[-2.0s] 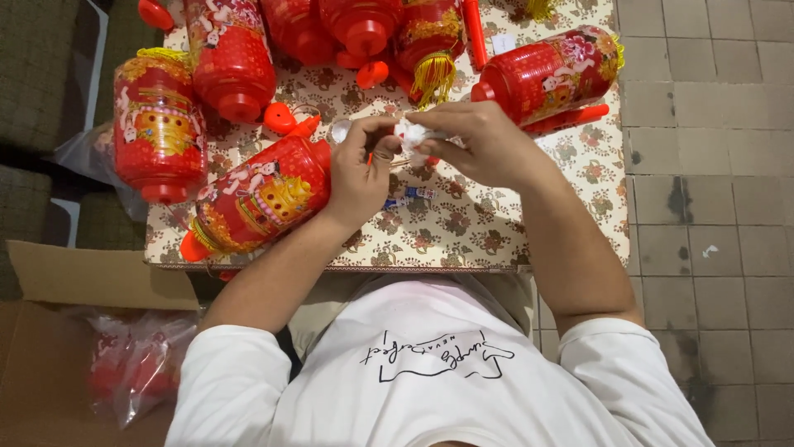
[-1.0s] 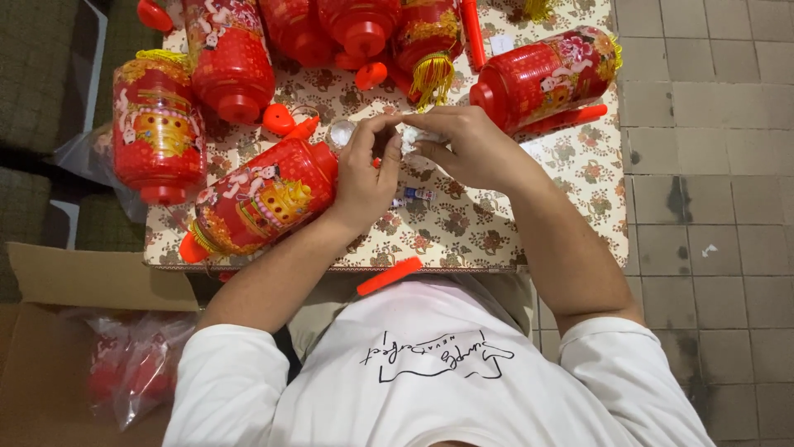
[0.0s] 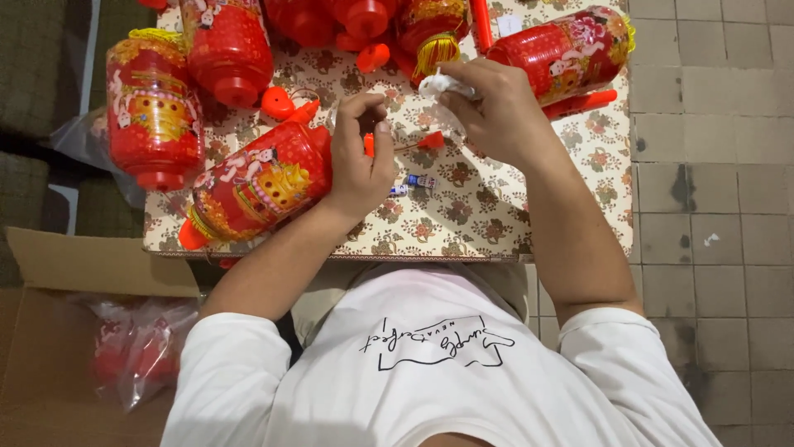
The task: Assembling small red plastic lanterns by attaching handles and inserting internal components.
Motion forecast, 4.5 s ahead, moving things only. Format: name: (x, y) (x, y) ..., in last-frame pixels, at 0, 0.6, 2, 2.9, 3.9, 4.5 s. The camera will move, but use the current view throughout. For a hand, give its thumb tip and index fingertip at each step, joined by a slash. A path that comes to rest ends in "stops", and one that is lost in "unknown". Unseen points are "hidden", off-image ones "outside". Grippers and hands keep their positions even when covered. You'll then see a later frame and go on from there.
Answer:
crumpled white tissue: (442, 86) (434, 120) (461, 83) (427, 107) (456, 111) (456, 111)
red lantern with yellow tassel: (261, 181) (261, 181) (261, 181) (346, 110) (336, 130) (313, 182)
red heart-shaped cap with wire: (368, 145) (360, 148) (390, 128) hidden (359, 152) (359, 152)
small blue battery: (419, 181) (419, 181) (419, 181) (419, 181) (419, 181) (392, 176)
left hand: (381, 123)/(382, 99) (417, 162)/(425, 141) (370, 185)/(353, 124) (372, 157)/(292, 61) (352, 187)/(322, 85) (317, 236)/(316, 139)
right hand: (446, 96)/(440, 65) (445, 131)/(428, 112) (456, 98)/(447, 77) (413, 119)/(415, 99) (383, 253)/(374, 254) (409, 189)/(394, 179)

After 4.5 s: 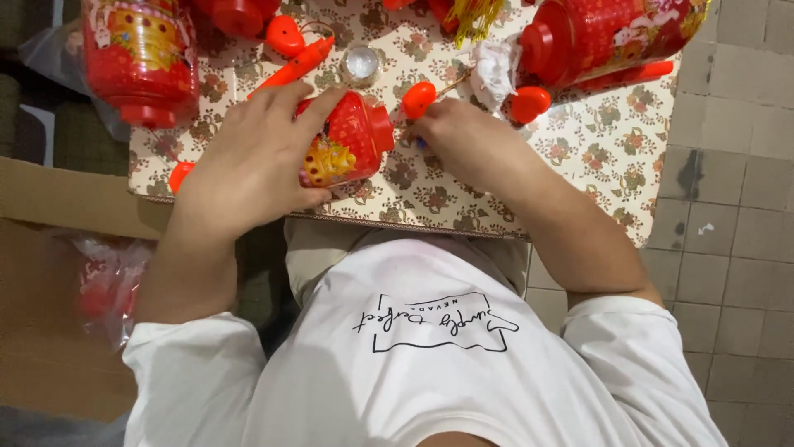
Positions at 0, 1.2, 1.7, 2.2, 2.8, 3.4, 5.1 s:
red lantern with yellow tassel: (333, 140) (310, 151) (310, 151) (330, 132) (425, 140) (544, 177) (614, 96)
red heart-shaped cap with wire: (418, 99) (418, 99) (418, 99) (415, 133) (527, 65) (667, 111) hidden
red heart-shaped cap with wire: (530, 103) (530, 103) (530, 103) (530, 103) (530, 103) hidden (351, 152)
small blue battery: (421, 142) (401, 71) (362, 52) (369, 55) stops
small blue battery: hidden (401, 78) (350, 60) (358, 64) stops
left hand: (328, 198)/(336, 88) (342, 57)/(366, 59) (364, 175)/(363, 64) (332, 197)/(343, 58) (419, 190)/(424, 75) (521, 168)/(536, 107) (327, 146)/(356, 133)
right hand: (431, 154)/(414, 141) (402, 97)/(408, 81) (373, 65)/(373, 60) (444, 143)/(433, 115) (445, 110)/(434, 101) (535, 205)/(551, 110) (609, 56)/(612, 54)

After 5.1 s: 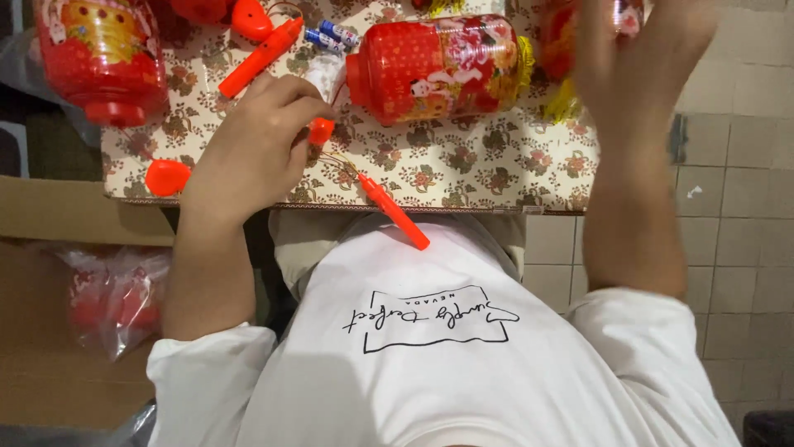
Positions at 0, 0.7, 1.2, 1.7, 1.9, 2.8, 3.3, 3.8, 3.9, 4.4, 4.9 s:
red lantern with yellow tassel: (583, 37) outside stops
red lantern with yellow tassel: (437, 68) (416, 58) (237, 55) (270, 105) (233, 101) stops
red plastic handle tube: (395, 211) (395, 211) (480, 192) (426, 97) (430, 90) (422, 86) (412, 109) (406, 123) (393, 120) (393, 113) (404, 97)
red heart-shaped cap with wire: (320, 130) (346, 133) (367, 134) (368, 149) (348, 167) stops
left hand: (299, 130)/(328, 113) (413, 133)/outside (254, 92)/(120, 28) (313, 150)/(217, 94) (388, 119)/(367, 39) (385, 105)/(367, 88) (383, 125)/(365, 107) (378, 142)/(374, 115) (379, 140)/(376, 112) (374, 140)/(363, 119) (375, 119)/(369, 103)
right hand: (581, 4)/(583, 2) (462, 71)/outside (415, 128)/(410, 140) (430, 113)/(379, 98) (425, 122)/(394, 83) (409, 109)/(393, 90) (428, 127)/(433, 121) (399, 142)/(399, 129) (401, 122)/(406, 133) (384, 114)/(384, 111) (393, 106)/(389, 80)

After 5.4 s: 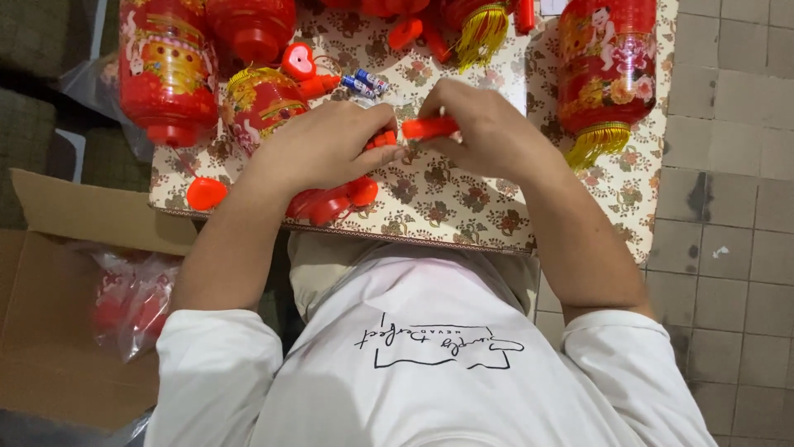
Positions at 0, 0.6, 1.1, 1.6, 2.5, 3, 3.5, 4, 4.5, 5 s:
crumpled white tissue: (366, 104) (376, 150) (415, 124) (416, 141) (434, 124) (446, 113) (456, 99) (446, 110) (451, 107) (432, 114)
red plastic handle tube: (431, 127) (396, 128) (433, 115) (422, 129) (410, 105) (399, 106) (403, 97) (404, 99) (404, 102) (393, 107)
left hand: (399, 153)/(378, 143) (365, 132)/(368, 134) (413, 129)/(413, 93) (410, 110)/(413, 97) (403, 112)/(398, 91) (403, 119)/(397, 103) (398, 108)/(392, 91) (400, 110)/(399, 86) (374, 111)/(394, 91) (379, 118)/(403, 100)
right hand: (427, 140)/(427, 124) (391, 139)/(384, 123) (420, 128)/(417, 99) (393, 152)/(393, 118) (417, 141)/(424, 133) (440, 124)/(420, 57) (437, 106)/(435, 96) (442, 117)/(422, 77) (442, 112)/(450, 122) (420, 115)/(409, 69)

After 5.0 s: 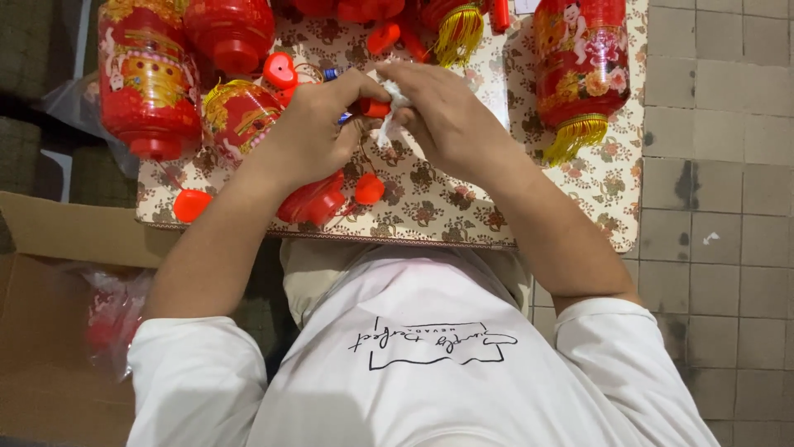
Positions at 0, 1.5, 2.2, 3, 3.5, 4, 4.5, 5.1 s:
crumpled white tissue: (392, 106) (423, 82) (409, 85) (413, 75) (395, 96) (391, 112) (451, 36) (399, 114)
red plastic handle tube: (372, 108) (381, 84) (373, 92) (388, 101) (382, 90) (390, 83) (399, 103) (375, 112)
left hand: (359, 119)/(381, 100) (370, 80)/(356, 85) (378, 94)/(379, 74) (370, 121)/(396, 73) (380, 121)/(387, 34) (380, 131)/(385, 41) (382, 123)/(384, 105) (386, 126)/(384, 103)
right hand: (398, 114)/(384, 69) (418, 103)/(403, 59) (402, 100)/(398, 48) (401, 96)/(409, 52) (391, 97)/(384, 76) (387, 107)/(384, 98) (445, 57)/(437, 49) (400, 124)/(387, 106)

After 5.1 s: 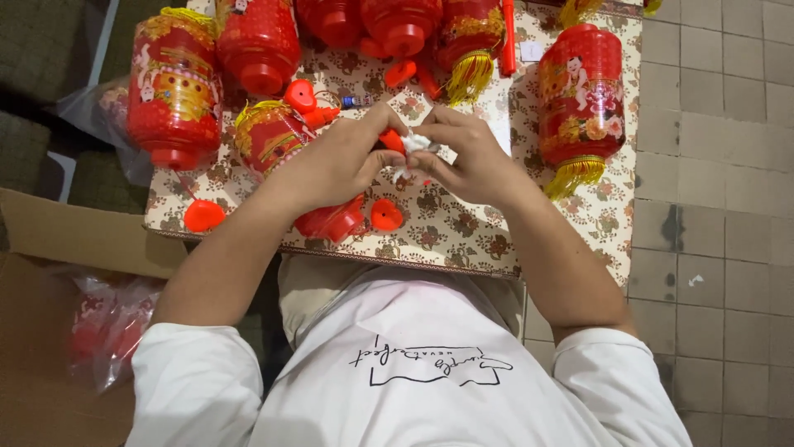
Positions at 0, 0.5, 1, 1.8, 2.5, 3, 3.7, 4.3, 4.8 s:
crumpled white tissue: (414, 145) (417, 128) (427, 117) (421, 130) (431, 114) (422, 120) (416, 129) (422, 123) (416, 118)
red plastic handle tube: (393, 142) (395, 140) (410, 123) (421, 113) (410, 133) (403, 123) (396, 125) (398, 127) (392, 117)
left hand: (403, 156)/(402, 134) (403, 139)/(408, 104) (402, 161)/(404, 122) (408, 146)/(413, 119) (399, 138)/(424, 88) (404, 136)/(413, 93) (409, 138)/(415, 118) (411, 147)/(412, 124) (398, 129)/(396, 114)
right hand: (414, 155)/(404, 137) (406, 132)/(400, 119) (416, 117)/(412, 120) (417, 117)/(416, 117) (424, 121)/(422, 116) (414, 133)/(405, 111) (406, 141)/(410, 108) (417, 135)/(417, 105) (412, 133)/(414, 102)

